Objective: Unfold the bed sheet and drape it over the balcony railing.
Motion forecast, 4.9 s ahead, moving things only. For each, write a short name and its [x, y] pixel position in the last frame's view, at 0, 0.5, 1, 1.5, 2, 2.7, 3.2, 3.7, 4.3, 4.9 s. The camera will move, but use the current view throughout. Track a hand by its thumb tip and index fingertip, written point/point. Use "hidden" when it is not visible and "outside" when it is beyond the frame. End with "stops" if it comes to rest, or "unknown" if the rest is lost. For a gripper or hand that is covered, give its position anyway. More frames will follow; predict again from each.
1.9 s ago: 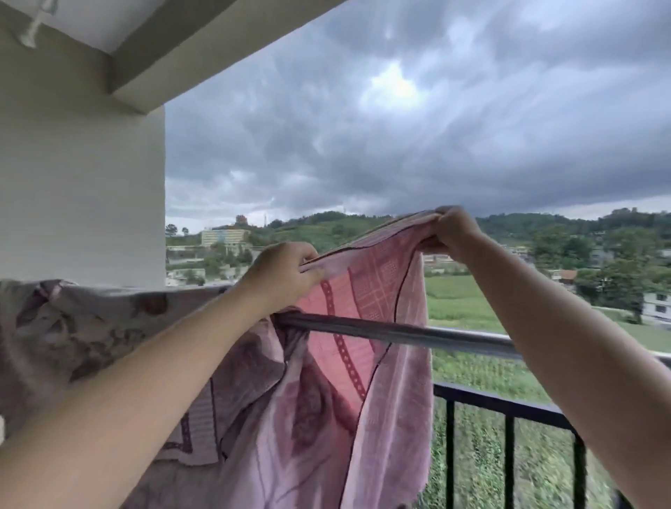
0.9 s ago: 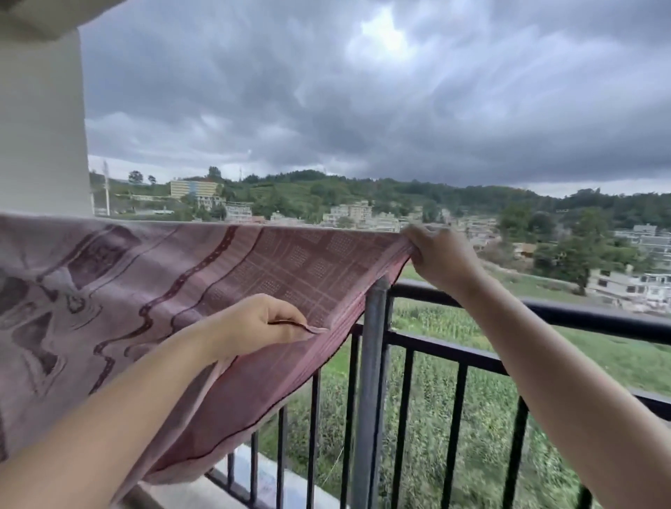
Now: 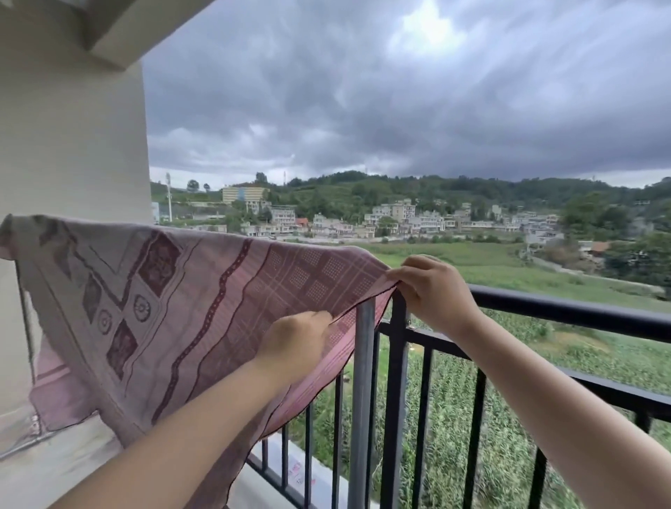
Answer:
pink patterned bed sheet: [183, 325] [208, 341] [242, 333] [242, 333] [242, 333] [242, 333] [54, 240] [25, 253] [29, 248] [21, 266]
left hand: [329, 316]/[322, 323] [398, 324]/[386, 331] [175, 314]/[174, 300] outside outside outside [37, 262]/[46, 259] [34, 243]/[40, 232] [29, 242]/[31, 249] [9, 289]/[16, 293]
right hand: [402, 282]/[388, 277] [445, 307]/[425, 306] [251, 306]/[256, 302] [40, 308]/[52, 302] outside [15, 272]/[13, 253] [43, 248]/[50, 246] [29, 205]/[33, 208] [46, 204]/[43, 209] [25, 210]/[34, 211]

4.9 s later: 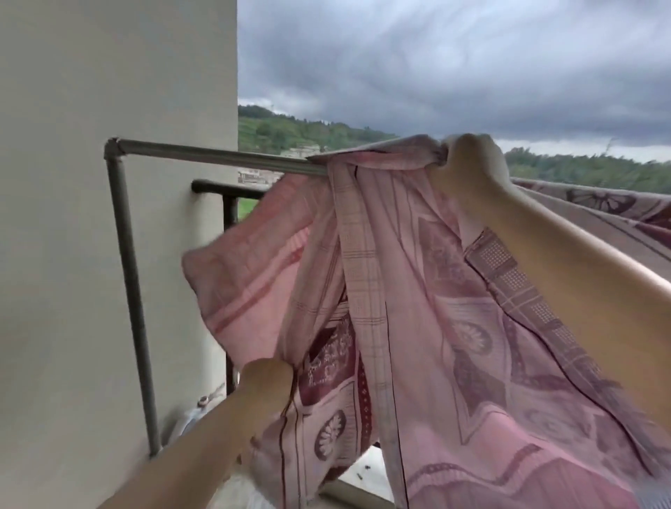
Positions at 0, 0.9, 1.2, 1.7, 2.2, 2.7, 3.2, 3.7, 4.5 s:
pink patterned bed sheet: [419, 325] [486, 307] [479, 317] [539, 332] [615, 371] [579, 326] outside outside outside
left hand: [278, 372]/[279, 373] [378, 293]/[370, 293] [378, 250]/[385, 259] [424, 202]/[441, 190] [420, 215]/[448, 213] [441, 198]/[478, 185] outside [581, 358]/[570, 303] outside
right hand: [435, 155]/[445, 158] [506, 153]/[516, 181] [565, 196]/[572, 214] outside [566, 310]/[572, 233] [635, 170]/[616, 174] outside outside outside

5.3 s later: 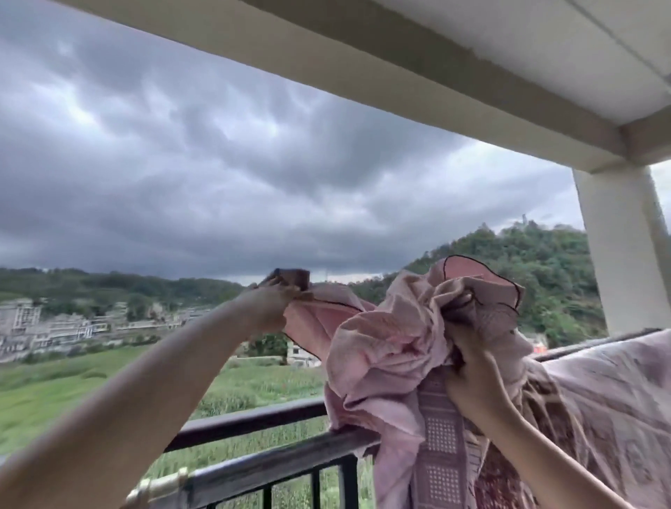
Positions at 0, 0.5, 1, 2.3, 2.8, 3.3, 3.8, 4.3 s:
pink patterned bed sheet: [419, 367] outside outside outside outside outside outside [405, 500]
left hand: [279, 312]/[302, 284] [236, 364]/[226, 356] outside outside outside outside [326, 420]/[305, 411] [294, 350]/[296, 346]
right hand: [438, 365]/[427, 320] outside outside outside/[174, 482] [187, 335]/[183, 331] [190, 461]/[196, 461] [452, 398]/[452, 376] [467, 381]/[476, 401]

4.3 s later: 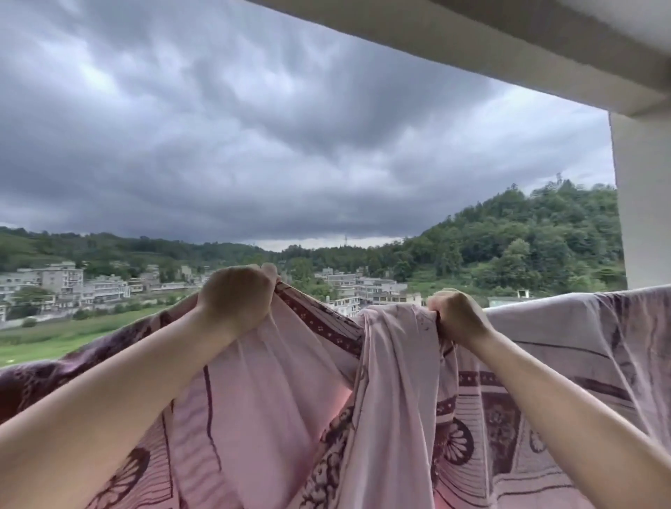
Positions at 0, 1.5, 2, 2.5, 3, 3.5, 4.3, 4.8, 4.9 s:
pink patterned bed sheet: [356, 404] [330, 424] [340, 414] [333, 389] [291, 478] outside outside outside outside
left hand: [256, 272]/[261, 271] [140, 288]/[135, 294] [270, 328]/[259, 343] [76, 272]/[68, 289] [172, 309]/[142, 324] outside outside unknown
right hand: [434, 311]/[439, 328] [487, 314]/[479, 314] [446, 322]/[435, 309] [549, 258]/[549, 256] [316, 365]/[314, 334] [154, 381]/[170, 367] outside outside outside

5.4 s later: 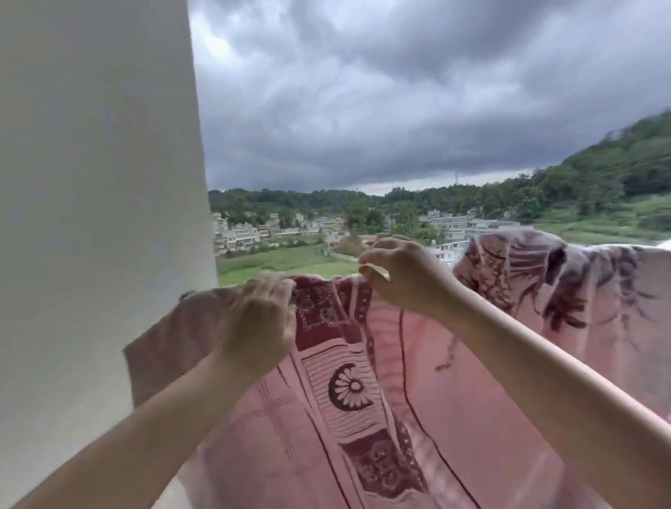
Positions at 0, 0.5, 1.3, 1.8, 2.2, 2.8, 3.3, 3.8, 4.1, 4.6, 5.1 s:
pink patterned bed sheet: [440, 383] [440, 383] outside outside outside outside outside outside outside outside outside
left hand: [287, 305]/[286, 278] [624, 332]/[619, 284] outside [642, 252]/[615, 237] [594, 233]/[587, 240] [558, 225]/[538, 234] [628, 253]/[613, 251] outside outside outside outside
right hand: [358, 264]/[357, 258] outside outside outside outside outside outside outside outside outside outside

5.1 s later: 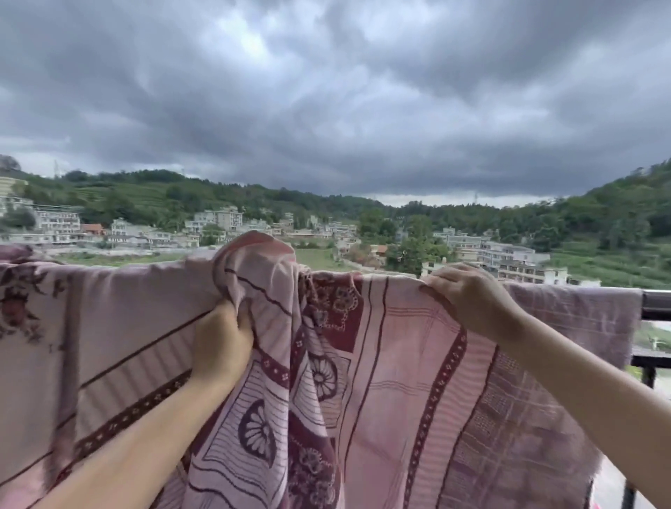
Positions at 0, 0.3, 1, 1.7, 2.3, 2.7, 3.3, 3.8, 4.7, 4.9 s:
pink patterned bed sheet: [294, 378] [333, 396] outside [644, 425] outside outside outside outside outside outside
left hand: [245, 297]/[237, 310] [295, 266]/[289, 282] [552, 398]/[526, 382] outside outside outside outside outside outside outside
right hand: [428, 297]/[427, 285] [483, 246]/[478, 248] outside outside outside outside outside outside outside outside

